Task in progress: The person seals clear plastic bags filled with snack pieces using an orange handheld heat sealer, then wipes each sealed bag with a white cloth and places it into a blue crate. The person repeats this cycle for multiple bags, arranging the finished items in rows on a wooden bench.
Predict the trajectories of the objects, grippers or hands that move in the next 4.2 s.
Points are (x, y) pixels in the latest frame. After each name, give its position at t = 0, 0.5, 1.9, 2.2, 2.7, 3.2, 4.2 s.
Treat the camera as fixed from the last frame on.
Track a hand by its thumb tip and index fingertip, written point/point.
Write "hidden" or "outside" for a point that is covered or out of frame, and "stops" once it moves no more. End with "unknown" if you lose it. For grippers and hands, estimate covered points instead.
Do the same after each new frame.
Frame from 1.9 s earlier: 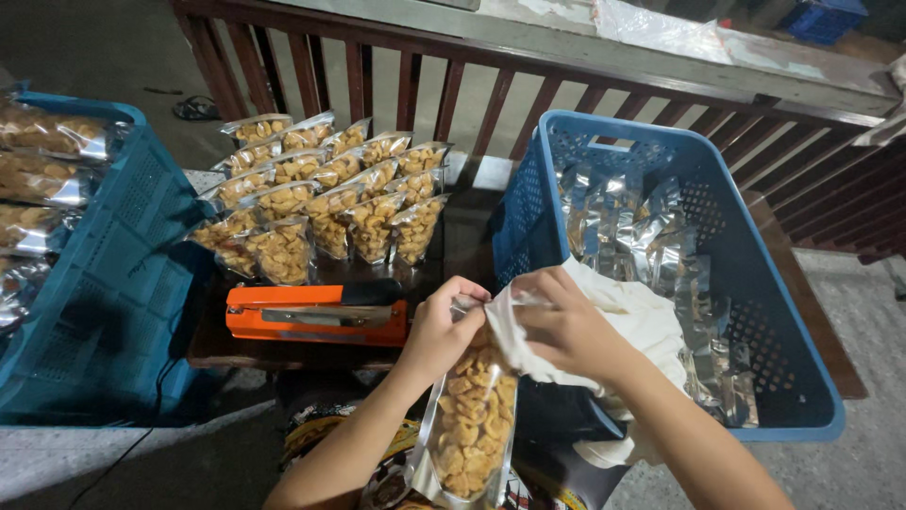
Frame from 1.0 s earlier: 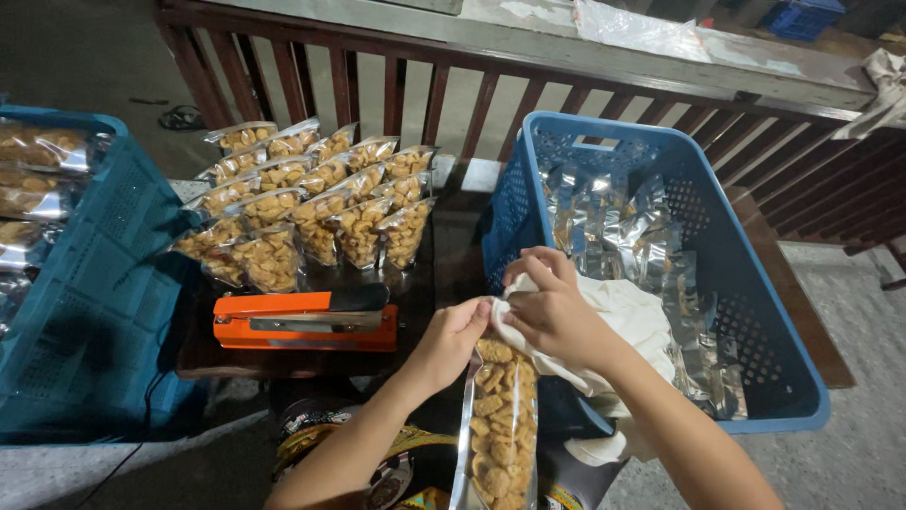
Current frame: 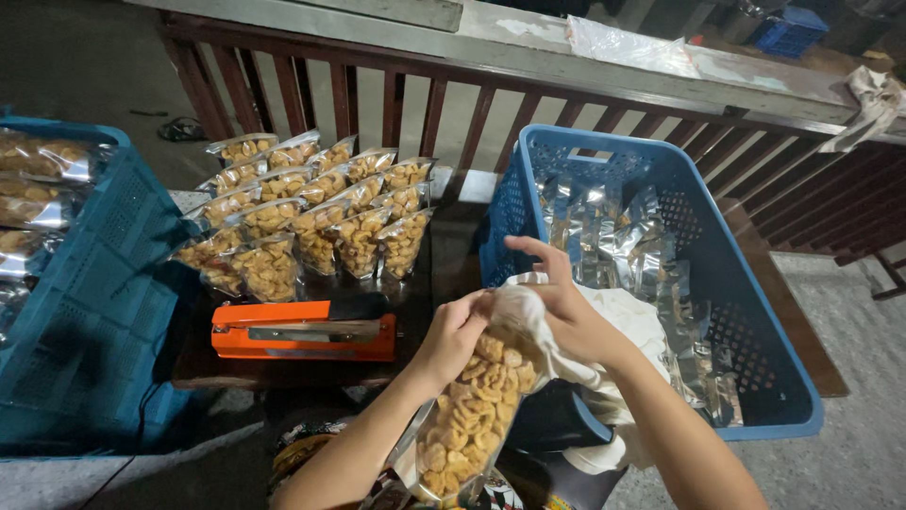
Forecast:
white cloth: (620, 337) (627, 337) (607, 367) (600, 360) (621, 339) stops
clear and silver snack bag: (471, 404) (475, 402) (462, 386) (479, 382) (474, 383) (473, 381) (459, 377)
left hand: (489, 302)/(505, 303) (481, 287)/(509, 306) (462, 273)/(481, 287) (463, 279)/(478, 291) (499, 305)/(490, 307) (493, 302)/(489, 306) (471, 297)/(471, 298)
right hand: (516, 314)/(501, 302) (527, 333)/(514, 310) (532, 331)/(528, 314) (549, 310)/(550, 300) (521, 328)/(520, 320) (512, 323)/(517, 306) (503, 328)/(512, 310)

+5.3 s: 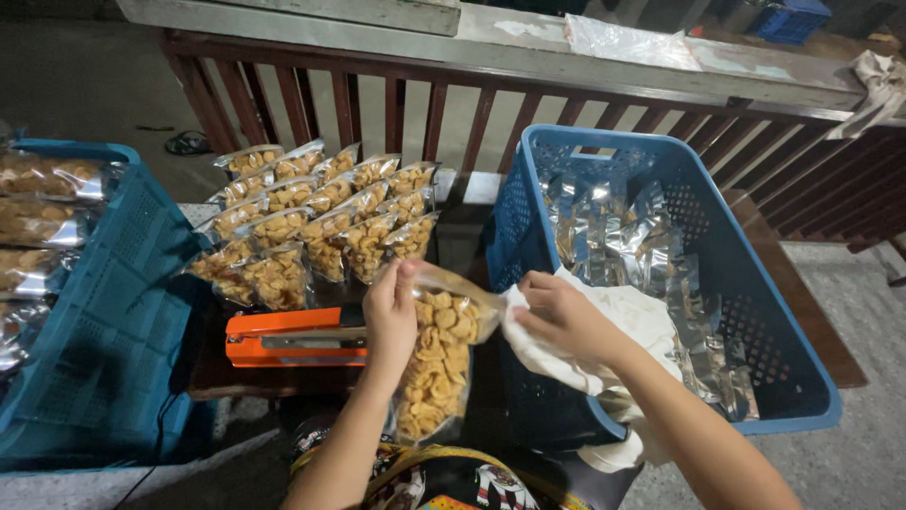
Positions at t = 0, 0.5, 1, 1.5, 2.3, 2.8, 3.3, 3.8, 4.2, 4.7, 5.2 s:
white cloth: (620, 329) (623, 339) (596, 326) (580, 311) (568, 306) (562, 303) (573, 305) (537, 296) (548, 293) (547, 305) (539, 306)
clear and silver snack bag: (439, 354) (475, 345) (504, 355) (490, 335) (455, 261) (421, 252) (401, 257) (420, 231) (466, 282) (403, 234) (352, 232)
left hand: (406, 265)/(417, 267) (448, 277)/(433, 262) (494, 306)/(491, 258) (478, 306)/(506, 260) (450, 257)/(455, 233) (392, 269)/(414, 238) (312, 256)/(341, 224) (369, 222)/(415, 216) (433, 253)/(468, 232) (349, 246)/(394, 217) (264, 250)/(313, 199)
right hand: (514, 319)/(531, 318) (526, 297)/(532, 297) (503, 327)/(507, 260) (477, 304)/(485, 255) (474, 293)/(496, 235) (463, 315)/(483, 249) (478, 302)/(481, 259) (452, 353)/(443, 317) (490, 268)/(508, 222) (439, 320)/(443, 264) (432, 347)/(419, 315)

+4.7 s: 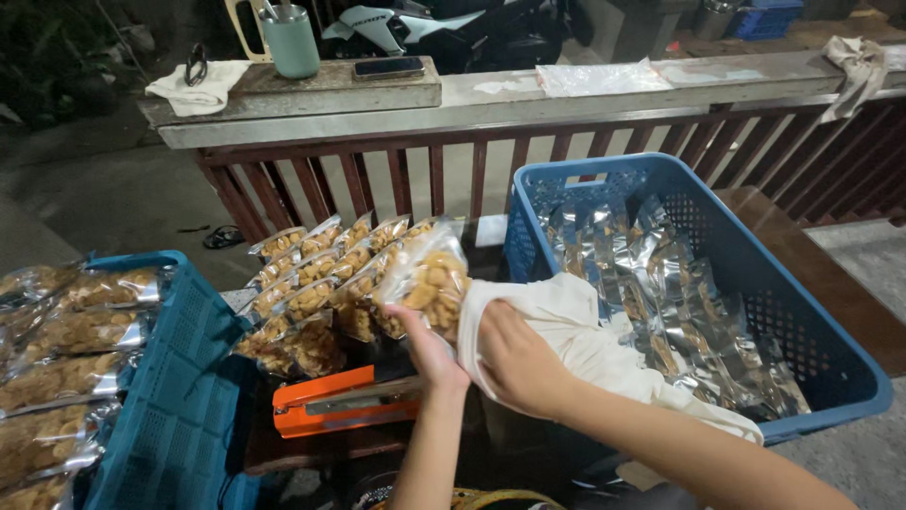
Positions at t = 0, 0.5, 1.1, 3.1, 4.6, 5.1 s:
white cloth: (580, 333) (573, 335) (579, 326) hidden (671, 345) (668, 372)
clear and silver snack bag: (432, 290) (386, 297) (397, 302) (363, 344) stops
clear and silver snack bag: hidden hidden hidden hidden (546, 359) (544, 424)
left hand: (386, 310)/(421, 274) (312, 328)/(348, 273) (313, 317)/(348, 280) (457, 325)/(453, 306) (526, 251)/(519, 259) (499, 327)/(523, 318)
right hand: (480, 365)/(474, 311) (478, 392)/(460, 363) (504, 329)/(501, 329) unknown

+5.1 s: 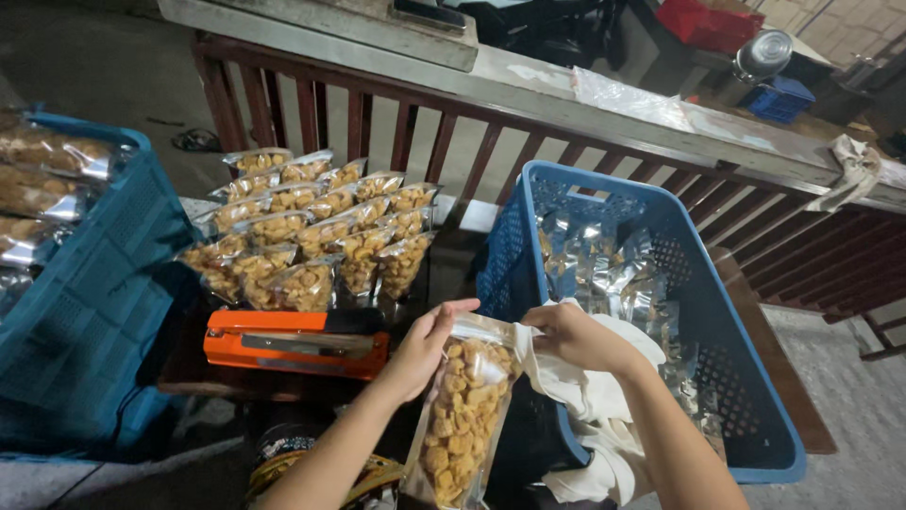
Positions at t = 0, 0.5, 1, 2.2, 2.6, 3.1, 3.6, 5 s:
white cloth: (592, 390) (588, 396) (593, 389) (616, 364) (615, 366) (616, 366) (601, 383) (614, 360)
clear and silver snack bag: (463, 411) (460, 408) (464, 413) (472, 421) (479, 423) (478, 428) (481, 423) (479, 431)
left hand: (447, 308)/(472, 306) (458, 315)/(467, 315) (475, 321)/(473, 330) (470, 331)/(495, 332) (475, 336)/(494, 339) (478, 346)/(497, 338) (482, 335)/(500, 334) (471, 340)/(479, 318)
right hand: (530, 347)/(521, 335) (532, 355)/(522, 336) (547, 307)/(533, 299) (495, 347)/(501, 338) (506, 330)/(490, 342) (504, 338)/(483, 330) (516, 331)/(496, 325) (505, 350)/(497, 333)

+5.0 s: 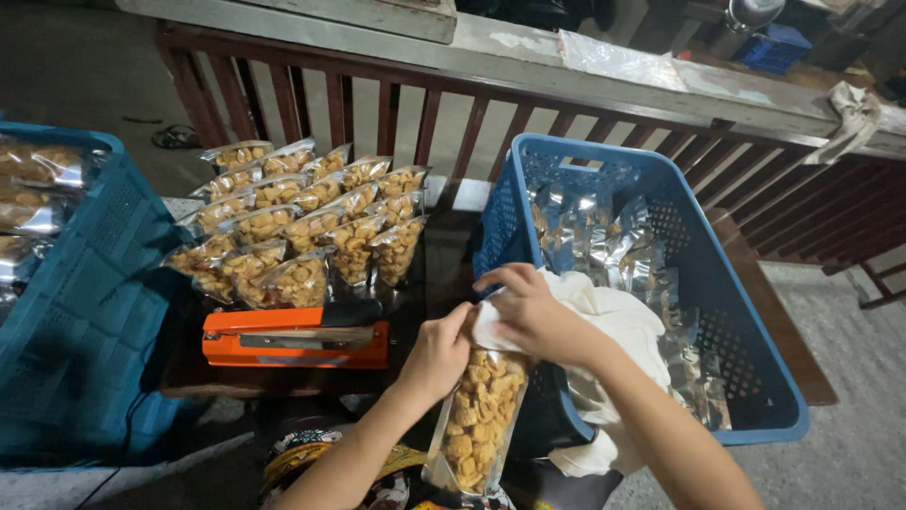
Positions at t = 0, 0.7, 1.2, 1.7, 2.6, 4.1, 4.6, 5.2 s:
white cloth: (612, 333) (614, 336) (613, 341) (618, 343) (576, 324) (570, 316) (563, 319) (575, 315)
clear and silver snack bag: (478, 411) (476, 404) (444, 378) (451, 351) (468, 287) (424, 236) (401, 232) (444, 236)
left hand: (466, 321)/(472, 298) (473, 310)/(470, 313) (438, 290)/(440, 297) (436, 259)/(435, 282) (433, 290)/(488, 275) (404, 266)/(441, 233) (361, 249)/(381, 210) (395, 224)/(381, 199)
right hand: (501, 329)/(492, 312) (493, 335)/(499, 320) (505, 324)/(506, 310) (519, 297)/(510, 287) (471, 353)/(462, 299) (459, 331)/(470, 270) (463, 338)/(474, 274) (484, 306)/(480, 268)

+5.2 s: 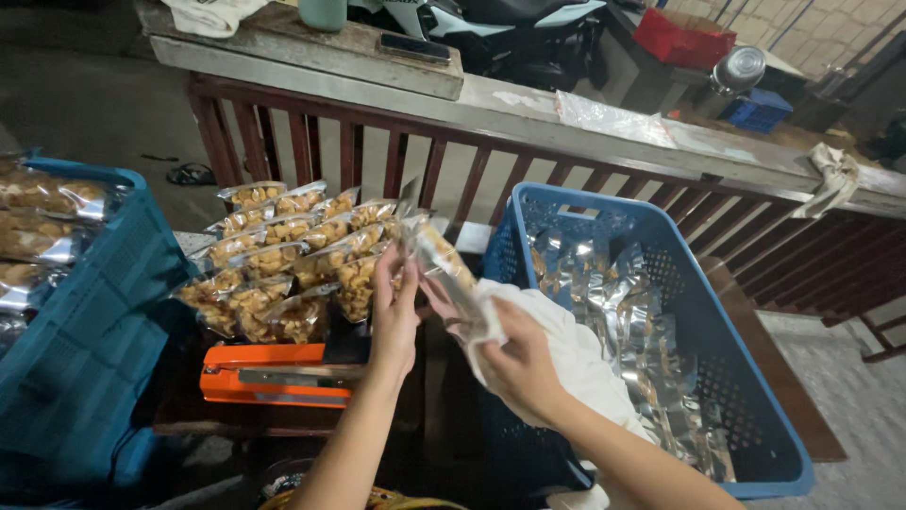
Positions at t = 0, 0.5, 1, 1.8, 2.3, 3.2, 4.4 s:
white cloth: (573, 357) (566, 354) (565, 342) (556, 351) (562, 356) (543, 381) (525, 347)
clear and silver snack bag: (446, 276) (481, 310) (483, 355) (403, 286) (405, 292) (475, 360) (343, 314)
left hand: (399, 264)/(387, 239) (442, 302)/(479, 288) (458, 314)/(479, 292) (381, 290)/(384, 264) (379, 275)/(379, 258) (473, 335)/(469, 305) (332, 315)/(314, 282)
right hand: (484, 346)/(480, 307) (470, 350)/(475, 299) (476, 343)/(482, 293) (454, 378)/(459, 320) (472, 368)/(469, 330) (511, 319)/(507, 303) (485, 354)/(470, 315)

